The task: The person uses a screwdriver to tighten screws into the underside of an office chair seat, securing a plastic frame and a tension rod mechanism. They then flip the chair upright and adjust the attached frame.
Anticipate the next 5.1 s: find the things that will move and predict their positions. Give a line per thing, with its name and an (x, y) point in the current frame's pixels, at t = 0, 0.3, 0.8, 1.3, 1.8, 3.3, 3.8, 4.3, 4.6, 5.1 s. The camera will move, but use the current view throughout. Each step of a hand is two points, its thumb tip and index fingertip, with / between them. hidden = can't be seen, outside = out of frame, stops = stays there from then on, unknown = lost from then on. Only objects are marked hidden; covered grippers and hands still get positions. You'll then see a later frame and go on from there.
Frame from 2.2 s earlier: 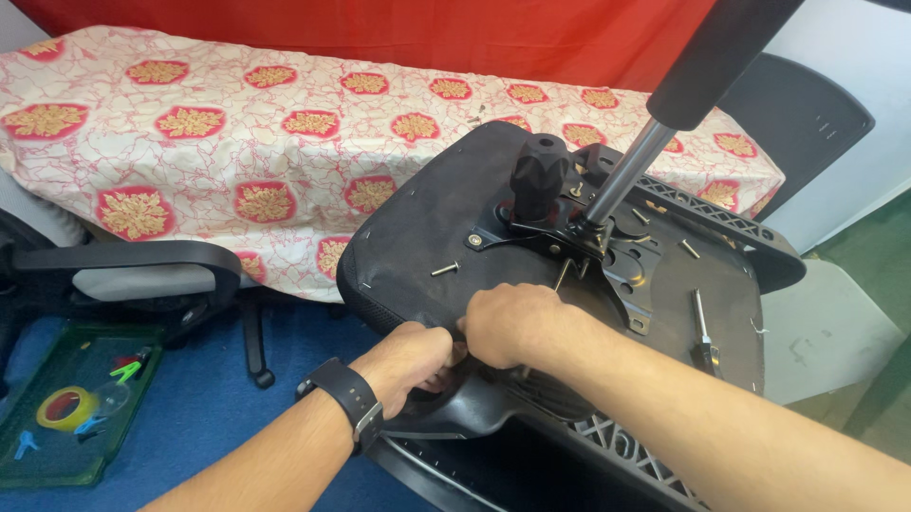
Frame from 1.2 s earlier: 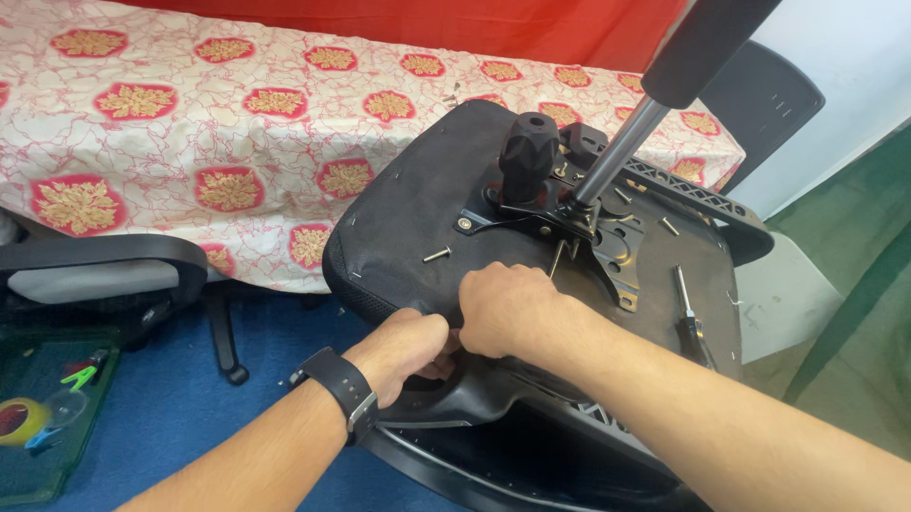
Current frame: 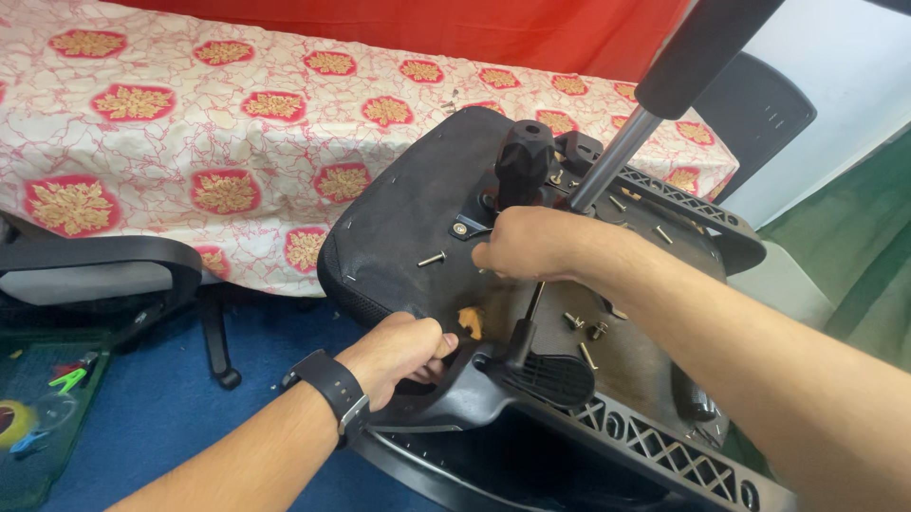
small silver screw: (481, 269) (491, 295) (501, 293) (481, 310) (474, 322) hidden hidden hidden hidden hidden
left hand: (455, 336)/(445, 360) (456, 334)/(441, 366) (462, 321)/(437, 314) (460, 330)/(437, 317) (446, 323)/(438, 311) (444, 317)/(435, 309) (441, 318)/(434, 311) (441, 322)/(437, 314) (440, 324)/(437, 322) (442, 327)/(434, 323)
right hand: (482, 261)/(513, 275) (494, 307)/(504, 288) (512, 289)/(502, 277) (500, 310)/(482, 304) (491, 318)/(475, 314) (491, 323)/(477, 316) (482, 323)/(472, 315) (482, 318)/(474, 315) (480, 320)/(505, 317) (476, 324)/(490, 309)

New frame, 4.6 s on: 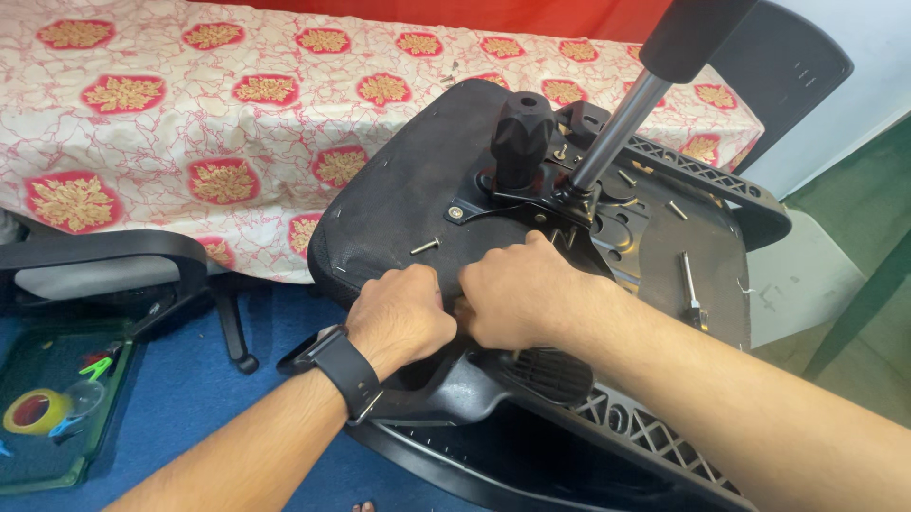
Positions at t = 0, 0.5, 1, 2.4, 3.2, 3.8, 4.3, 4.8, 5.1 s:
right hand: (472, 315)/(499, 311) (468, 320)/(484, 303) (472, 323)/(479, 308) (473, 331)/(489, 331) (454, 328)/(486, 308) (456, 326)/(485, 310) (460, 331)/(487, 310) (466, 332)/(491, 332) (483, 334)/(490, 334)

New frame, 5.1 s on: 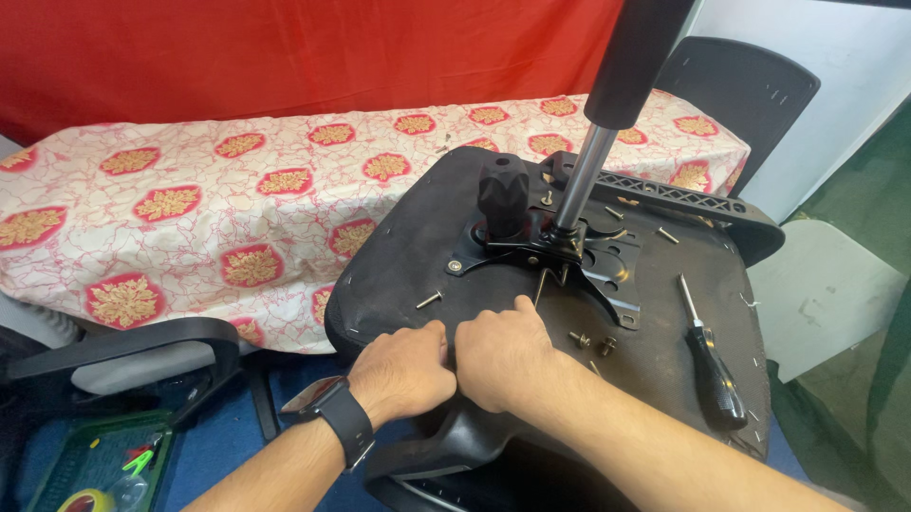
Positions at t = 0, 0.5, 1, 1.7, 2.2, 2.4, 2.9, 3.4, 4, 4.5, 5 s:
black plastic armrest frame with lattice: (521, 434) (521, 434) (521, 434) (521, 434) (521, 434) (521, 434) (521, 434) (521, 434) (590, 438) stops
left hand: (433, 375)/(434, 364) (437, 362)/(433, 360) (435, 365)/(432, 363) (440, 366)/(434, 357) (441, 365)/(435, 355) (439, 359)/(434, 354) (442, 362)/(434, 355) (466, 361)/(457, 352) (464, 375)/(461, 361) (470, 367)/(457, 354) (475, 370)/(470, 357)
right hand: (483, 372)/(492, 372) (486, 378)/(492, 375) (482, 379)/(496, 387) (458, 366)/(476, 341) (453, 361)/(475, 342) (459, 369)/(486, 365) (463, 372)/(488, 363) (543, 301)/(548, 313) (543, 366)/(551, 377) (540, 381)/(546, 378) (537, 377)/(549, 379)

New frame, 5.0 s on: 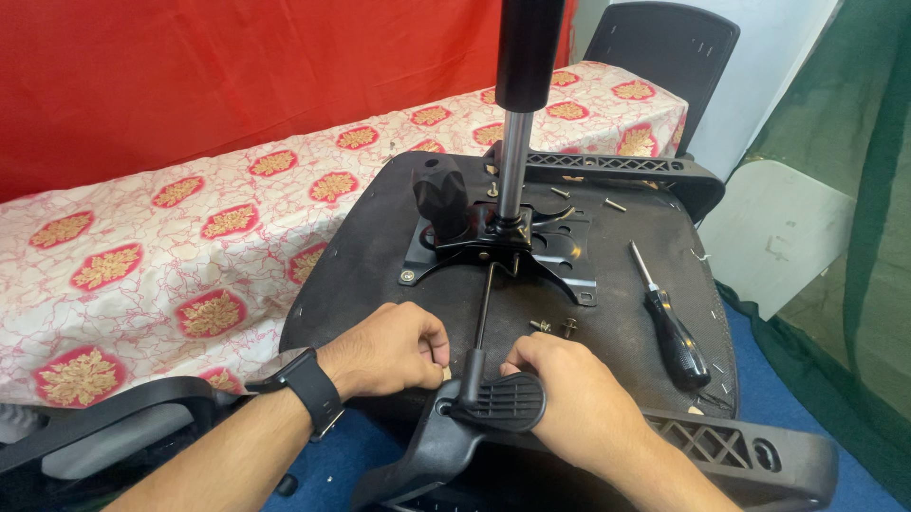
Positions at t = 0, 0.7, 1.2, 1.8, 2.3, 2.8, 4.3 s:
left hand: (439, 379)/(434, 366) (423, 377)/(424, 367) (436, 374)/(415, 368) (450, 362)/(414, 361) (415, 363)/(412, 364) (414, 367)/(422, 377) (425, 384)/(420, 375)
right hand: (497, 376)/(513, 374) (498, 378)/(513, 375) (489, 377)/(507, 383) (458, 342)/(464, 336) (443, 380)/(466, 368) (437, 383)/(452, 357) (451, 366)/(453, 361)

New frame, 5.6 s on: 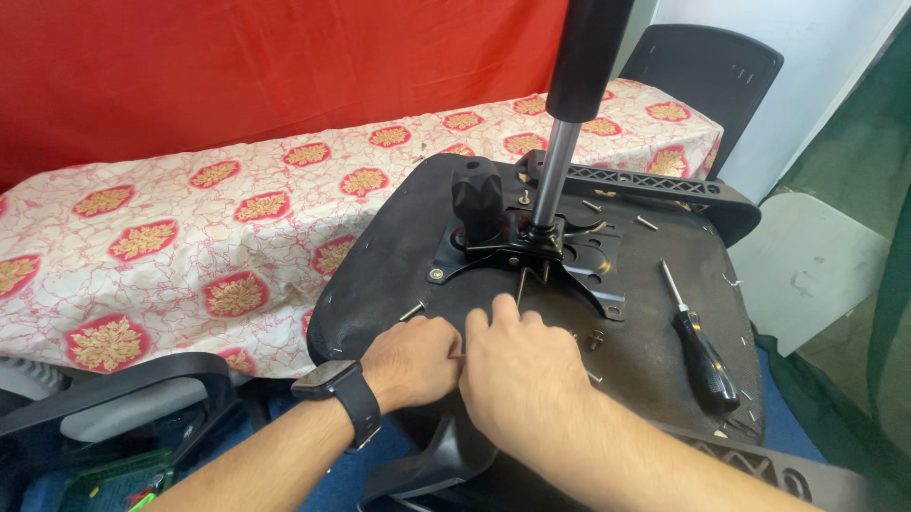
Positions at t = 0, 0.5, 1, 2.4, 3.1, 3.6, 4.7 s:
black plastic armrest frame with lattice: (562, 435) (583, 430) (591, 427) (583, 437) (583, 432) (585, 427) (589, 427)
left hand: (464, 364)/(448, 372) (460, 361)/(437, 371) (464, 360)/(436, 367) (464, 350)/(435, 376) (455, 370)/(458, 363) (462, 366)/(451, 361) (460, 371)/(465, 364)
right hand: (474, 378)/(494, 342) (431, 431)/(486, 366) (471, 377)/(496, 364) (519, 334)/(529, 345) (525, 309)/(527, 377) (578, 425)/(540, 376) (557, 432)/(529, 382)

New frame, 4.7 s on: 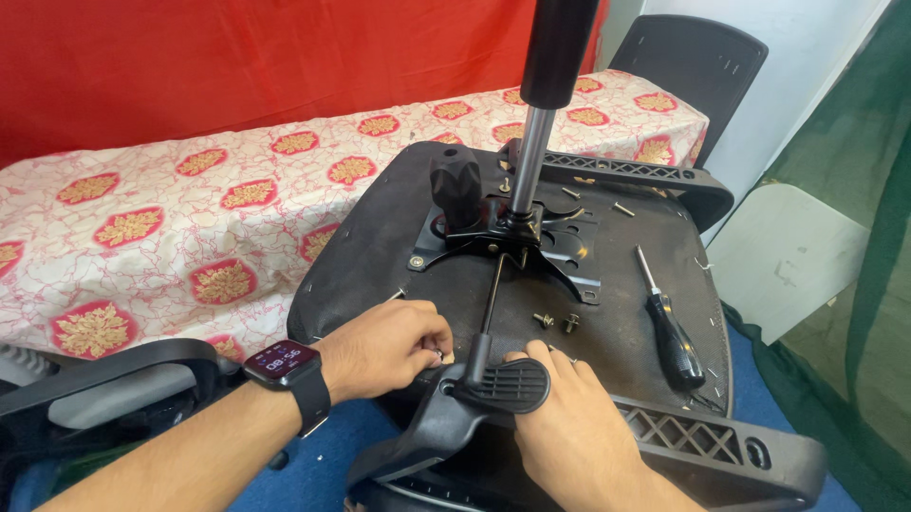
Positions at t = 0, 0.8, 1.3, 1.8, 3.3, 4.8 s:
left hand: (437, 360)/(442, 354) (436, 358)/(435, 344) (448, 349)/(424, 351) (434, 357)/(454, 347) (441, 337)/(425, 368) (421, 367)/(434, 360)
right hand: (531, 419)/(505, 370) (524, 430)/(508, 387) (521, 430)/(508, 390) (520, 432)/(504, 385) (460, 310)/(443, 309) (443, 355)/(440, 351)

